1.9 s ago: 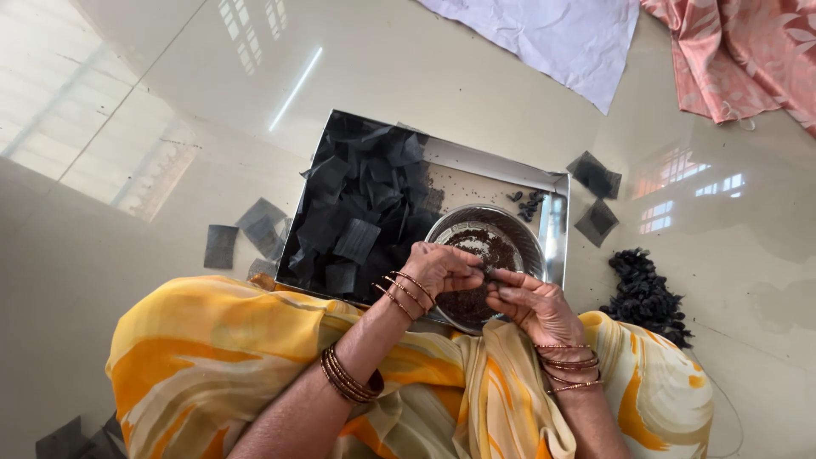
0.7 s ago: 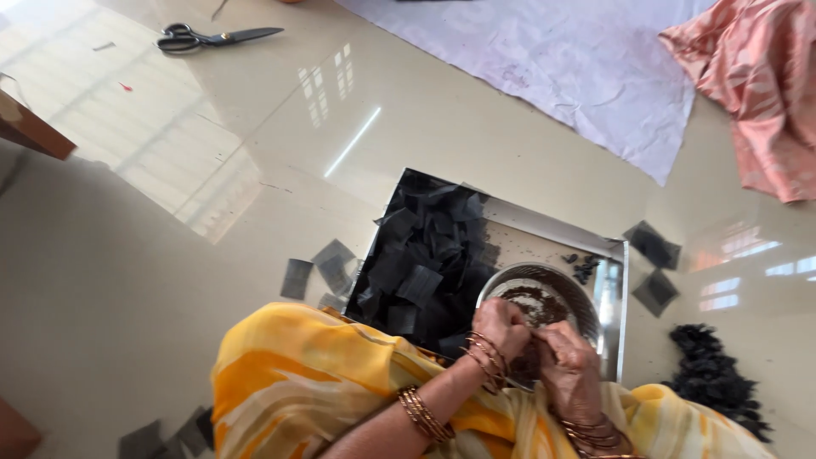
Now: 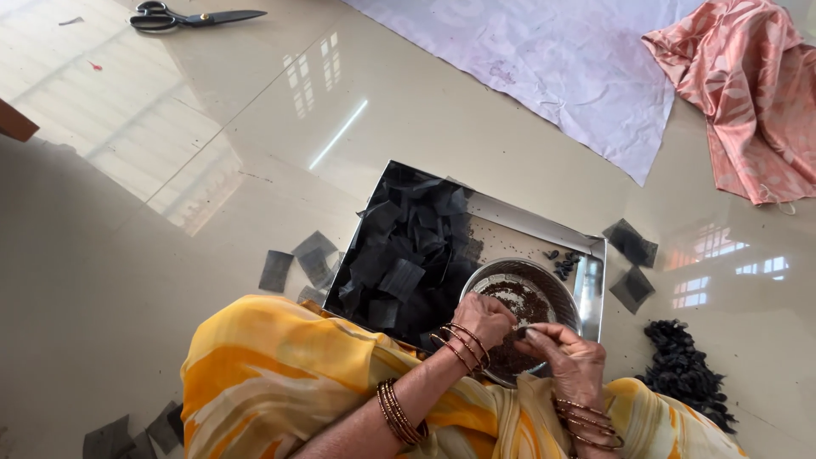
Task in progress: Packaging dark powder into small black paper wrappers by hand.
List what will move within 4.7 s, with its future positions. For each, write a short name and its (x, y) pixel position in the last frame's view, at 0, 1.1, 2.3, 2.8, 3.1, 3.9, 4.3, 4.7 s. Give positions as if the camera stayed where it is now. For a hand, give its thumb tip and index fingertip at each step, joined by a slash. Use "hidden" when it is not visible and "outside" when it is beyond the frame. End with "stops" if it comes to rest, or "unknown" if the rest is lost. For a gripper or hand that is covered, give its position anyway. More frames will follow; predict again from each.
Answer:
small black mesh wrapper: (519, 331) (537, 356) (540, 385) (559, 385) (545, 391) (557, 380) (539, 400) (541, 395)
left hand: (513, 322)/(516, 321) (534, 343)/(531, 343) (535, 376)/(538, 371) (546, 385)/(553, 385) (542, 387)/(544, 387) (544, 386)/(550, 383) (536, 396)/(543, 396) (533, 392)/(538, 390)
right hand: (529, 336)/(527, 327) (563, 366)/(538, 340) (567, 401)/(549, 370) (568, 387)/(563, 387) (576, 412)/(555, 377) (573, 376)/(567, 385) (571, 416)/(551, 386) (555, 408)/(549, 388)

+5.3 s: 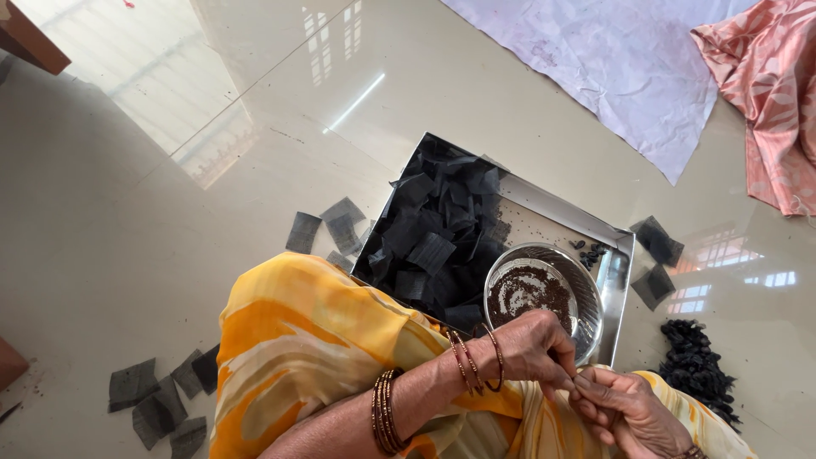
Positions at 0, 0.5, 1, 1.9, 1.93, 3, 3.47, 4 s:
small black mesh wrapper: (574, 384) (546, 335) (548, 342) (540, 342) (542, 343) (539, 346) (541, 341) (542, 347)
left hand: (567, 385)/(569, 380) (549, 329)/(549, 331) (542, 340)/(543, 340) (538, 340)/(541, 338) (541, 337)/(542, 336) (542, 340)/(537, 338) (552, 330)/(542, 328) (537, 338)/(536, 334)
right hand: (585, 378)/(584, 395) (590, 337)/(590, 319) (559, 352)/(558, 338) (555, 348)/(554, 326) (555, 351)/(552, 330) (551, 350)/(550, 346) (545, 349)/(548, 324) (549, 347)/(550, 343)

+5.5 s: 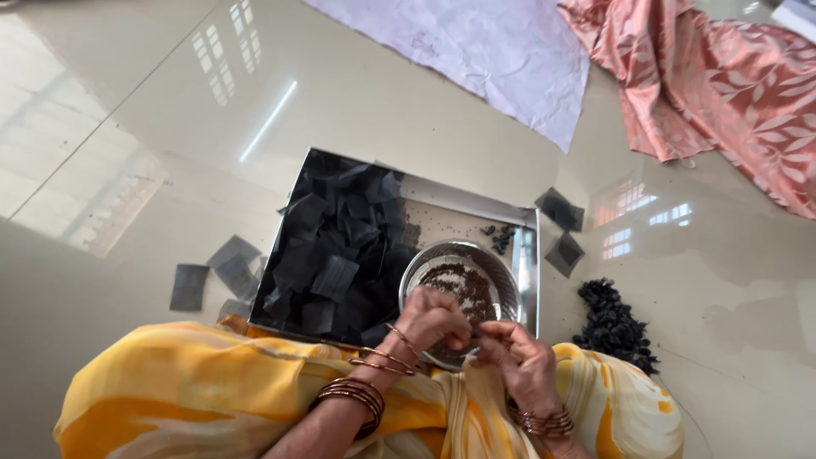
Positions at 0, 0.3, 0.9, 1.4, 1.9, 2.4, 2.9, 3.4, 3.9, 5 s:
small black mesh wrapper: (473, 335) (469, 348) (474, 307) (521, 239) hidden hidden hidden hidden hidden hidden
small black mesh wrapper: hidden hidden hidden (360, 235) (378, 215) (388, 237) (422, 259) (423, 256) (433, 285) (441, 297)
left hand: (467, 327)/(463, 329) (464, 338)/(465, 333) (458, 323)/(466, 310) (357, 284)/(342, 258) (365, 233)/(357, 231) (379, 230)/(372, 221) (412, 265)/(406, 243) (409, 258)/(410, 220) (420, 279)/(418, 276) (435, 299)/(439, 295)
right hand: (482, 339)/(477, 334) (475, 348)/(474, 338) (491, 299)/(490, 309) (519, 233)/(524, 242) (537, 246)/(533, 252) (461, 291)/(447, 295) (434, 255)/(425, 243) (439, 255)/(433, 241) (465, 293)/(463, 291) (442, 297)/(439, 291)

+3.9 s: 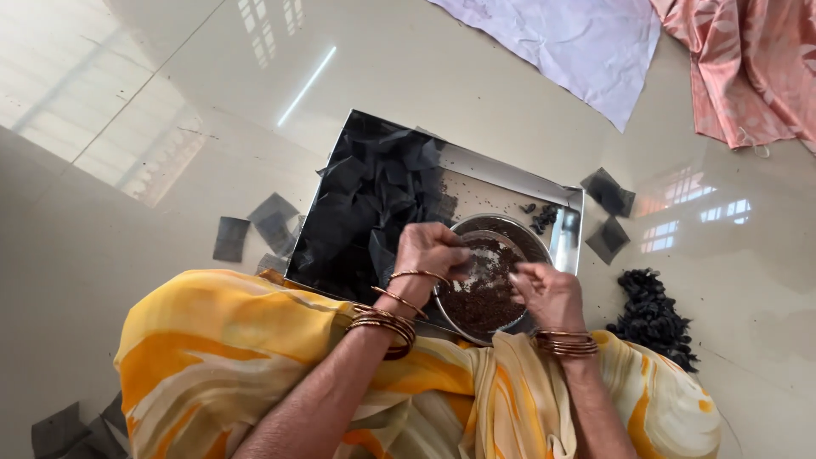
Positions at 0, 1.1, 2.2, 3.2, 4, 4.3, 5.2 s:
small black mesh wrapper: (485, 261) (491, 275) (496, 274) (493, 286) (491, 284) (493, 280) (489, 276)
left hand: (472, 255)/(470, 252) (484, 276)/(489, 272) (482, 270)/(472, 269) (477, 277)/(479, 276) (480, 271)/(480, 270) (481, 269)/(480, 266) (478, 270)/(483, 264)
right hand: (516, 273)/(514, 272) (496, 274)/(494, 267) (528, 269)/(530, 268) (506, 283)/(504, 289) (509, 287)/(504, 280) (510, 287)/(505, 277) (502, 285)/(498, 272)

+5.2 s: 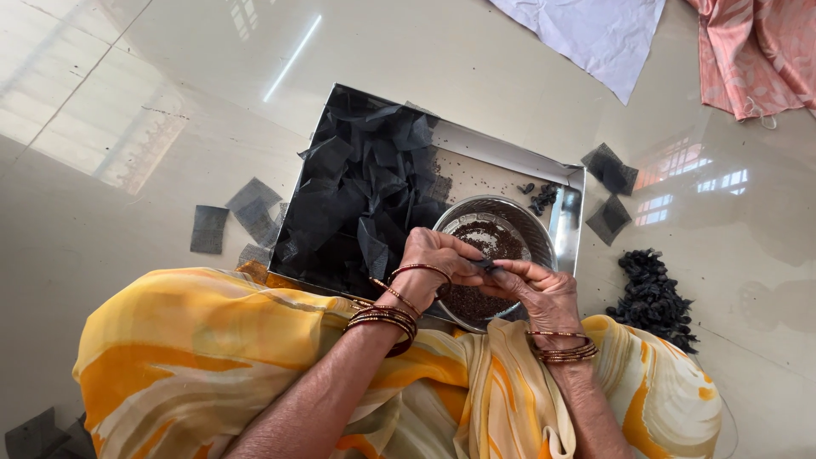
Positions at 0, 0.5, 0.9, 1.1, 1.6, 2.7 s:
small black mesh wrapper: (486, 266) (484, 273) (488, 275) (485, 284) (500, 282) (520, 284)
left hand: (474, 261)/(479, 255) (477, 272)/(480, 266) (475, 267)/(478, 265) (472, 265)/(469, 268) (492, 278)/(493, 276) (507, 278)/(505, 279)
right hand: (500, 277)/(495, 263) (489, 283)/(484, 271) (492, 278)/(487, 271) (487, 291)/(482, 277) (503, 296)/(499, 286) (528, 296)/(518, 277)

